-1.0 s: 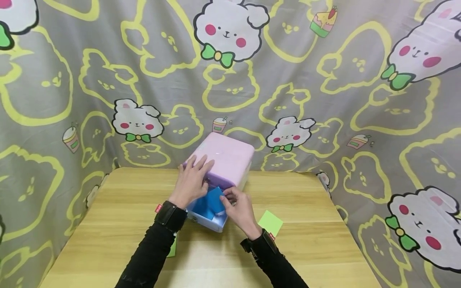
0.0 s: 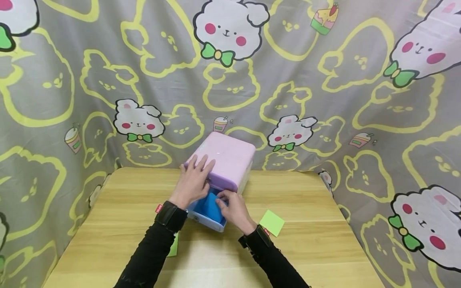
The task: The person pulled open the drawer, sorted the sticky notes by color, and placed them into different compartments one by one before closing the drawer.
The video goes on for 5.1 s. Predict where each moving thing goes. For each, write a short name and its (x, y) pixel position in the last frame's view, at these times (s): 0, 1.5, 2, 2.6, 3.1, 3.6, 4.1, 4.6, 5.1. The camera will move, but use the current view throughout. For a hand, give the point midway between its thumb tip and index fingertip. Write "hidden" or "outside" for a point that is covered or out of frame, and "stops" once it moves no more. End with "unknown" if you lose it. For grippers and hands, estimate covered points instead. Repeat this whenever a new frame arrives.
light blue plastic drawer: (208, 215) (208, 215) (208, 215) (208, 215) (208, 215) (208, 215) (211, 212) (214, 204) (218, 196)
right hand: (216, 201) (214, 203) (212, 203) (213, 204) (205, 218) (195, 244) (194, 241) (198, 231) (202, 217)

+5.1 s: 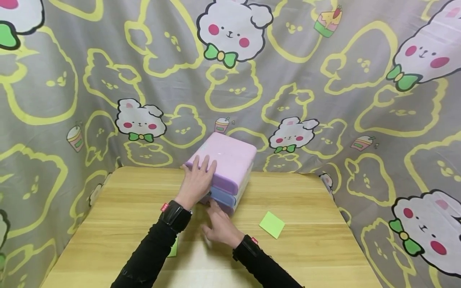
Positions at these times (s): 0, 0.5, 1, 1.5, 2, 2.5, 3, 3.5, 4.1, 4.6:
right hand: (202, 218) (205, 215) (206, 209) (206, 207) (206, 207) (207, 207) (208, 211) (208, 215) stops

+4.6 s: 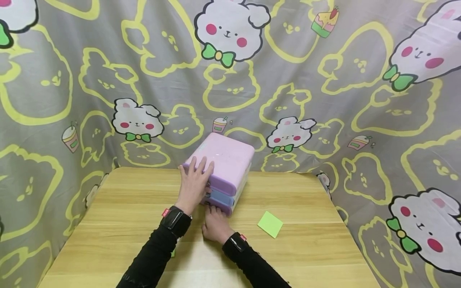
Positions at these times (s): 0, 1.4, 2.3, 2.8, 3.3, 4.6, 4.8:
purple plastic drawer: (218, 206) (215, 206) (213, 209) (211, 212) (208, 214) stops
right hand: (205, 217) (203, 219) (198, 227) (195, 232) (190, 235) (186, 237) (186, 236)

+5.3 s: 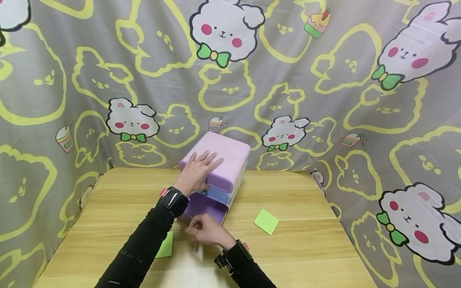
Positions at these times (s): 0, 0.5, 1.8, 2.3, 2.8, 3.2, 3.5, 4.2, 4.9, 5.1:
right hand: (187, 236) (204, 225) (247, 213) (252, 210) (261, 209) (266, 213) (267, 217) (265, 221) (267, 225) (267, 225)

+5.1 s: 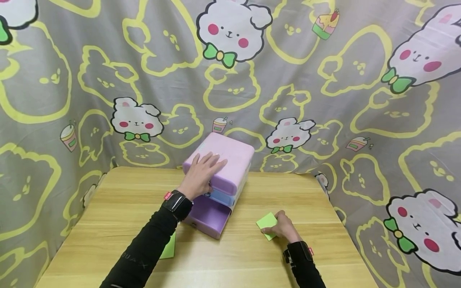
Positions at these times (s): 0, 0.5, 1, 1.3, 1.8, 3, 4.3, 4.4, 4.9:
green sticky note pad: (268, 226) (269, 228) (269, 228) (266, 227) (264, 224) (258, 216) (250, 215) (250, 215) (245, 215)
right hand: (270, 228) (274, 228) (276, 228) (274, 227) (272, 224) (269, 217) (260, 216) (259, 216) (255, 215)

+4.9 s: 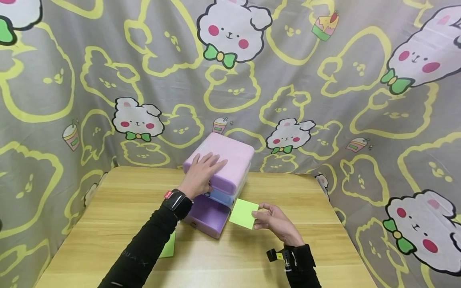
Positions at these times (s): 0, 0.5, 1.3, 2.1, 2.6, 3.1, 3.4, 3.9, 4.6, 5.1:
green sticky note pad: (244, 214) (239, 215) (236, 216) (230, 214) (225, 212) (218, 213) (216, 212) (214, 211) (212, 210) (211, 211)
right hand: (254, 215) (246, 217) (243, 221) (236, 217) (231, 216) (225, 217) (222, 216) (220, 215) (217, 214) (216, 214)

